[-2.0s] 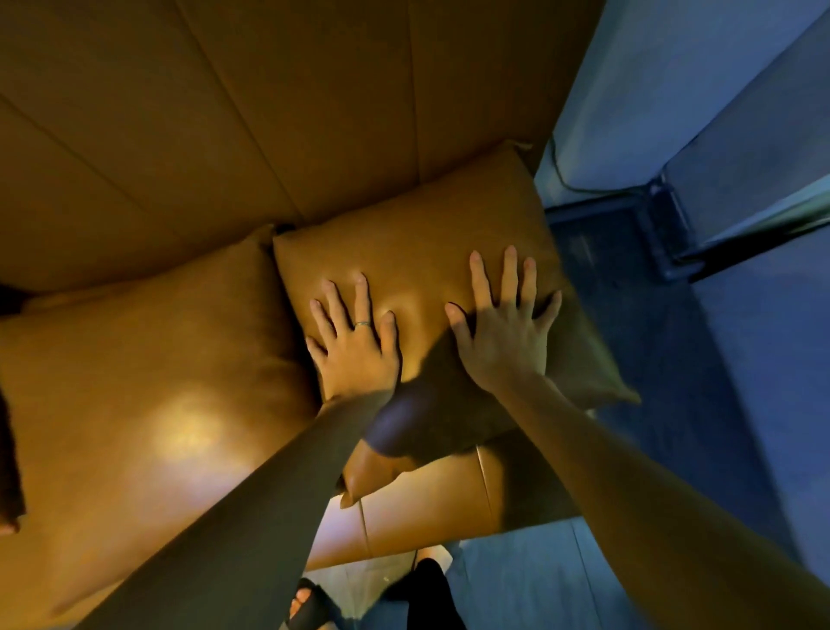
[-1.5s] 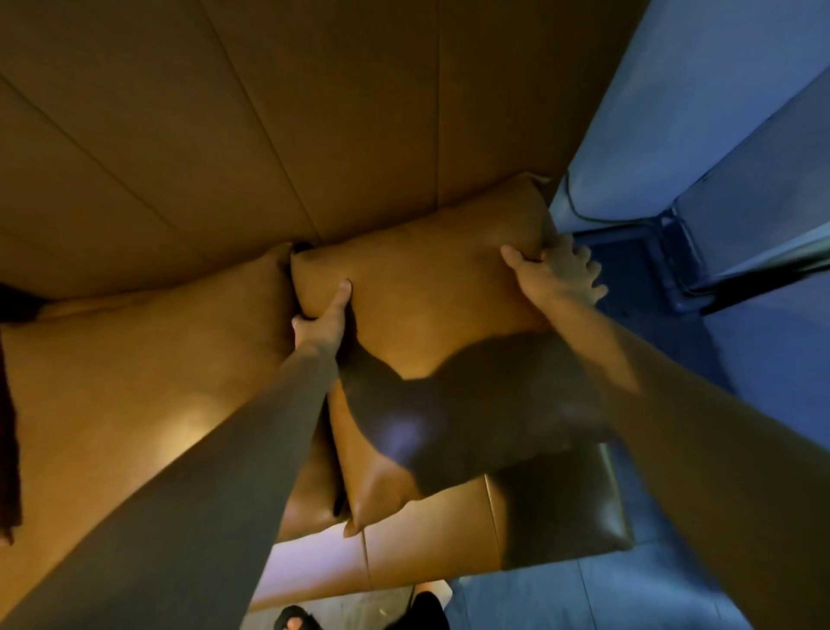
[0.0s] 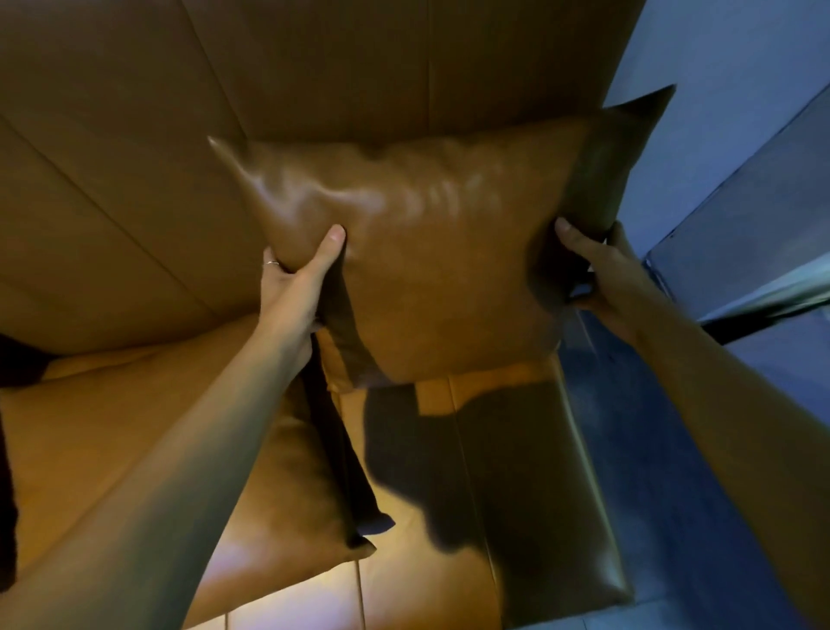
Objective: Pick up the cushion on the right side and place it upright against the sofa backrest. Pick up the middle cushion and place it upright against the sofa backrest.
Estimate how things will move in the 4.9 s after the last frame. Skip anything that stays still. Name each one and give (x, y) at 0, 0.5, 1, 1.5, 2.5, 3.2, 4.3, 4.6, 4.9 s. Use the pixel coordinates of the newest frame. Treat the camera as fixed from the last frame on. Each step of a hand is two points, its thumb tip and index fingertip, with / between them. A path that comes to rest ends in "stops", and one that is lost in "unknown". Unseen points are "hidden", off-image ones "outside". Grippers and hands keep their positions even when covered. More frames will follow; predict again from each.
brown leather cushion: (182, 461) (182, 461) (182, 461) (161, 488) (73, 314) (111, 310) (189, 297) stops
left hand: (337, 234)/(290, 243) (331, 248)/(285, 245) (144, 352)/(123, 328) (57, 413)/(40, 400) outside outside outside outside outside
right hand: (549, 227)/(574, 218) (532, 235)/(592, 228) (229, 361)/(283, 306) (191, 375)/(228, 345) (51, 277)/(201, 229) (84, 273)/(215, 245) outside outside outside

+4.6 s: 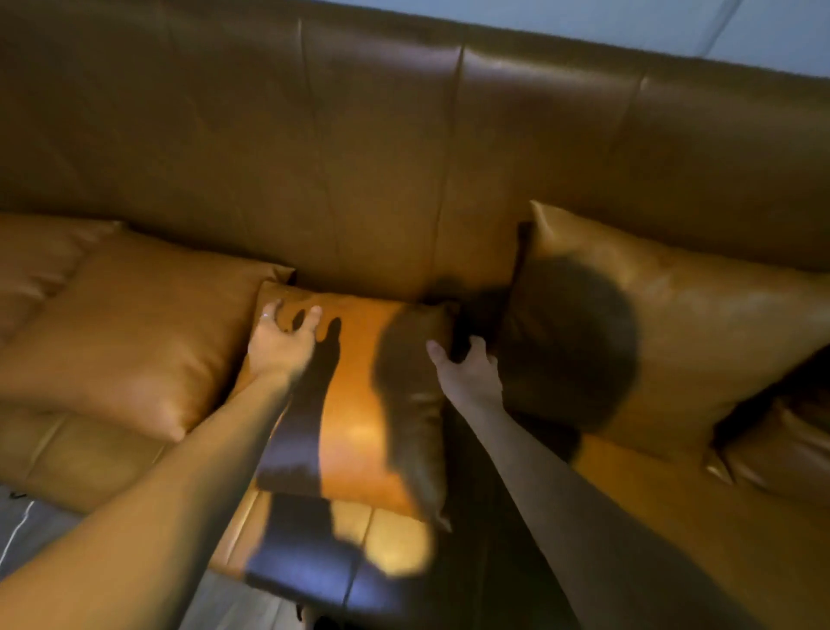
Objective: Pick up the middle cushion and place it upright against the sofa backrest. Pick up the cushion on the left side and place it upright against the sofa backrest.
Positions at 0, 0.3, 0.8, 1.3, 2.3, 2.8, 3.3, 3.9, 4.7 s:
brown leather cushion: (348, 396) (355, 392) (350, 355) (360, 273) (373, 276) stops
brown leather cushion: (143, 325) (143, 325) (143, 325) (143, 325) (143, 325) (143, 325) (151, 330) (150, 311) (139, 217)
left hand: (314, 304)/(280, 300) (299, 305)/(266, 314) (285, 249)/(254, 282) (280, 184)/(253, 213) (212, 199)/(191, 192) (59, 226)/(57, 239) (108, 258)/(95, 269) (92, 218)/(83, 249) (23, 130)/(39, 151)
right hand: (430, 340)/(472, 334) (419, 333)/(442, 357) (424, 318)/(438, 325) (425, 254)/(475, 263) (352, 258)/(419, 229) (175, 266)/(254, 258) (206, 287)/(266, 317) (197, 271)/(257, 288) (154, 216)/(228, 210)

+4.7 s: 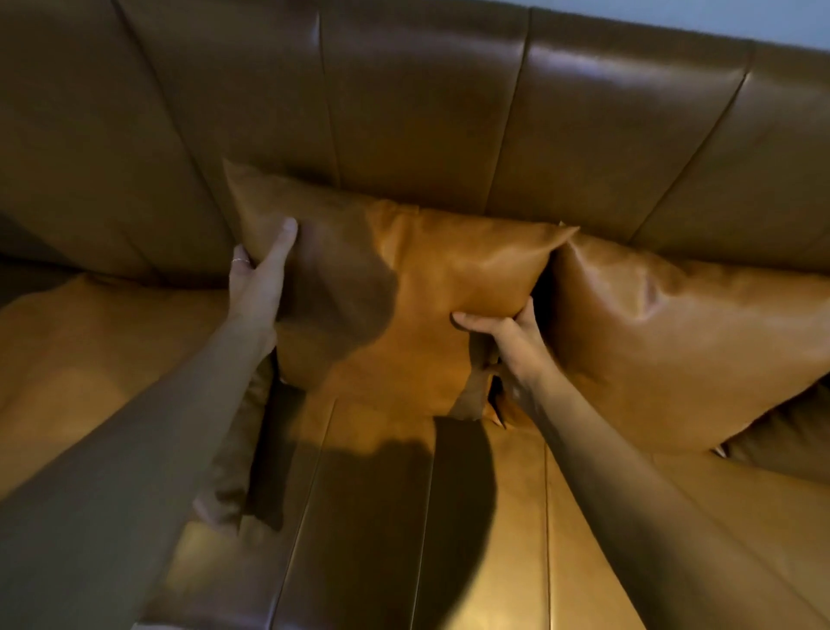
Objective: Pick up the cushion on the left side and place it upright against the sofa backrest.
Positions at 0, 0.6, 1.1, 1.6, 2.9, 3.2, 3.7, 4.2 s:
brown leather cushion: (117, 377) (117, 377) (117, 377) (117, 377) (145, 335) (111, 260) (125, 248) (146, 265)
left hand: (289, 219)/(260, 231) (283, 222)/(244, 237) (166, 316)/(153, 323) (29, 334)/(30, 333) outside outside outside outside
right hand: (450, 314)/(497, 286) (435, 293)/(497, 279) (373, 334)/(431, 309) (177, 351)/(245, 310) (125, 292)/(224, 286) (95, 249)/(180, 224) (118, 252)/(194, 219) (124, 247)/(217, 223)

